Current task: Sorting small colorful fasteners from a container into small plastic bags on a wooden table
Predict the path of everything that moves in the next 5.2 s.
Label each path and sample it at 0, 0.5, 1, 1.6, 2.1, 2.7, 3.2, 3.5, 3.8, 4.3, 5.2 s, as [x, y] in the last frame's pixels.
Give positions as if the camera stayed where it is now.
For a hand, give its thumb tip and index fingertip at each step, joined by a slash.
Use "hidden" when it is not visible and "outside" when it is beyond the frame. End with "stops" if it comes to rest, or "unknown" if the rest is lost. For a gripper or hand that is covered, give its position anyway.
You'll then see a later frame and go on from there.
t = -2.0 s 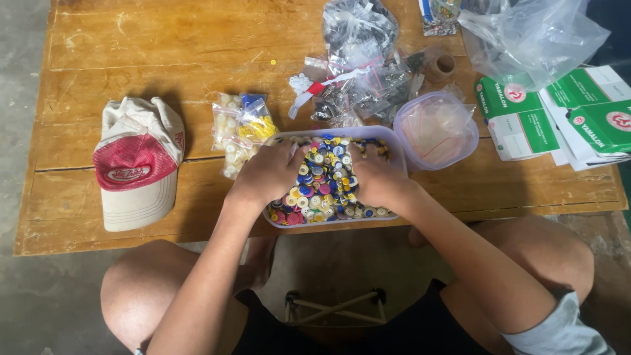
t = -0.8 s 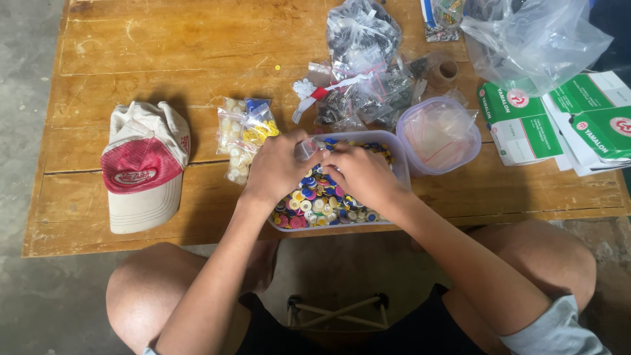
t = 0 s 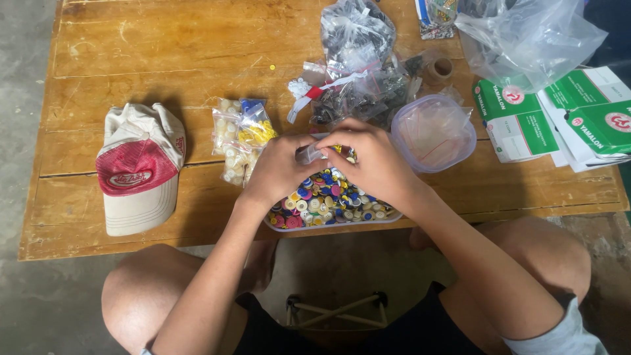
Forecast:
small clear zip bag of white buttons: [311, 154] [298, 132] [292, 130] [297, 137] [315, 151] [296, 135] [298, 148] [297, 147] [301, 142] [319, 145] [332, 174]
left hand: [328, 162]/[326, 153] [311, 125]/[308, 124] [311, 137]/[289, 122] [319, 142]/[298, 131] [326, 161]/[320, 145] [321, 142]/[288, 123] [318, 134]/[306, 137] [323, 127]/[305, 128] [318, 140]/[307, 136] [331, 155]/[327, 147] [340, 180]/[338, 178]
right hand: [326, 147]/[319, 146] [342, 140]/[341, 130] [323, 182]/[315, 180] [335, 149]/[331, 146] [324, 148]/[321, 141] [353, 208]/[353, 201] [352, 201]/[353, 199] [350, 201]/[349, 194] [351, 198]/[350, 192] [346, 132]/[344, 127] [365, 178]/[366, 182]

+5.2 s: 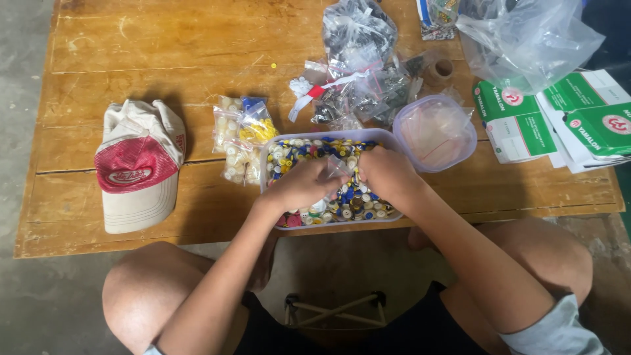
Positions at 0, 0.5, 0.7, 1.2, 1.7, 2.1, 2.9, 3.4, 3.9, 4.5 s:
small clear zip bag of white buttons: [334, 173] [318, 167] [318, 165] [329, 153] [318, 135] [317, 140] [305, 150] [297, 139] [287, 126] [287, 124]
small white button: hidden hidden [356, 172] [339, 147] hidden hidden hidden hidden hidden hidden
left hand: [342, 178]/[340, 177] [327, 178]/[318, 175] [328, 173]/[318, 170] [339, 158]/[337, 153] [338, 146]/[318, 132] [334, 146]/[320, 133] [319, 158]/[304, 149] [305, 146]/[292, 135] [301, 123]/[281, 106] [299, 127]/[288, 110]
right hand: [366, 177]/[367, 181] [365, 178]/[360, 178] [360, 171]/[353, 169] [346, 145]/[343, 139] [368, 149]/[368, 153] [376, 167]/[378, 161] [338, 166]/[333, 154] [333, 162]/[309, 157] [317, 166]/[304, 156] [337, 192]/[328, 188]

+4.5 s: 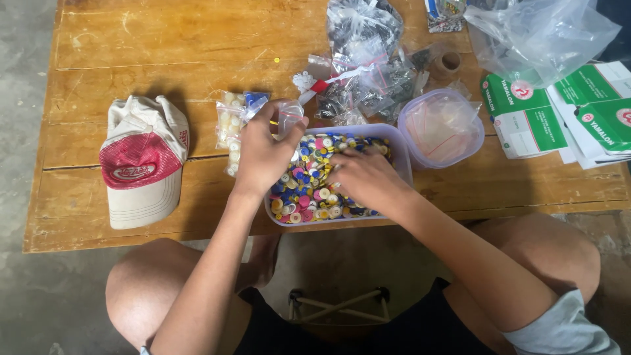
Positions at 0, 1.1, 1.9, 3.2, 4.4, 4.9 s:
small clear zip bag of white buttons: [289, 119] [305, 128] [311, 132] [309, 126] [315, 133] [316, 139]
left hand: [301, 122]/[289, 105] [318, 135]/[297, 108] [322, 137]/[315, 116] [316, 125]/[315, 115] [324, 129]/[321, 129] [329, 134]/[319, 134]
right hand: [339, 188]/[331, 184] [332, 175]/[331, 154] [343, 176]/[347, 192] [331, 180]/[332, 173] [333, 184]/[341, 188] [342, 152]/[325, 144]

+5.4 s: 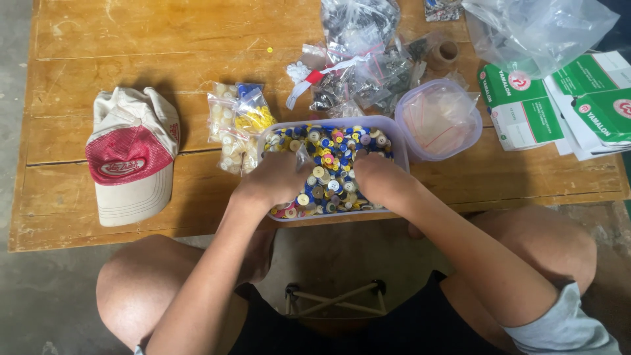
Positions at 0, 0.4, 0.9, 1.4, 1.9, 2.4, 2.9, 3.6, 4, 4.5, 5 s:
small clear zip bag of white buttons: [302, 158] [317, 162] [306, 137] [287, 127] [277, 118] [290, 133] [303, 156] [312, 138] [313, 143] [313, 146] [317, 147]
small white button: hidden hidden hidden hidden hidden hidden hidden hidden [330, 181] [327, 163] [324, 137]
left hand: [308, 160]/[300, 171] [328, 165]/[316, 176] [317, 135]/[317, 152] [303, 130]/[285, 154] [298, 121]/[279, 153] [306, 135]/[289, 153] [312, 164]/[297, 172] [319, 144]/[318, 149] [320, 147]/[315, 157] [325, 147]/[322, 152] [340, 147]/[344, 148]
right hand: [370, 175]/[367, 160] [345, 179]/[349, 186] [335, 157]/[337, 152] [334, 160]/[312, 142] [293, 213]/[279, 208] [353, 175]/[345, 173] [379, 166]/[378, 152] [354, 151]/[342, 149] [336, 184]/[330, 179] [348, 157]/[343, 153] [334, 137]/[323, 131]

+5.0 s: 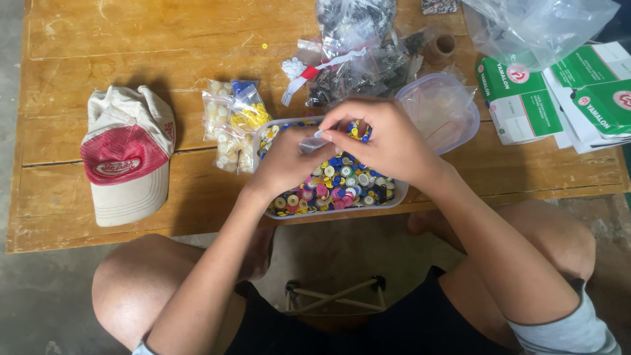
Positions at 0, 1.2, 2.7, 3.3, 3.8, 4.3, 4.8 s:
small clear zip bag of white buttons: [313, 144] [314, 145] [313, 145] [309, 142] [315, 149] [313, 142] [304, 130]
left hand: [336, 144]/[340, 145] [337, 146]/[326, 143] [338, 160]/[340, 155] [328, 149]/[326, 148] [335, 156]/[330, 156] [337, 143]/[337, 146] [336, 133]/[336, 133]
right hand: [328, 133]/[317, 128] [359, 177]/[360, 177] [348, 170]/[341, 155] [361, 172]/[349, 167] [354, 181]/[347, 178] [354, 144]/[347, 129] [345, 141]/[337, 130]

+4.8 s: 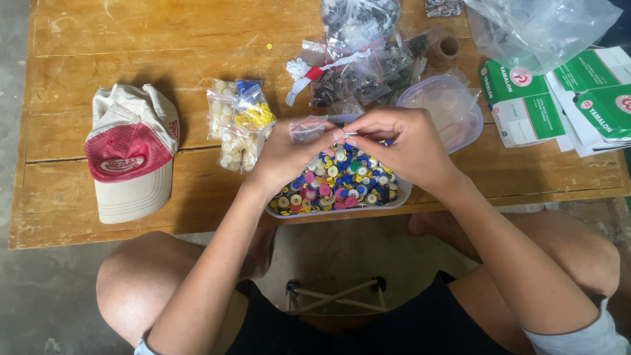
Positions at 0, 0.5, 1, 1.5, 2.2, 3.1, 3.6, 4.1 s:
small clear zip bag of white buttons: [309, 129] [324, 144] [322, 147] [322, 147] [314, 115] [275, 107] [253, 94] [291, 131]
left hand: [340, 133]/[340, 133] [350, 151]/[346, 150] [349, 155]/[348, 151] [353, 155]/[350, 150] [326, 128]/[315, 106] [295, 109]/[268, 95] [262, 97]/[263, 92] [300, 145]/[295, 139]
right hand: [349, 141]/[341, 129] [353, 128]/[340, 118] [337, 135]/[322, 136] [334, 135]/[321, 133] [348, 122]/[346, 125] [313, 168]/[298, 151] [301, 195]/[292, 182] [348, 173]/[347, 174]

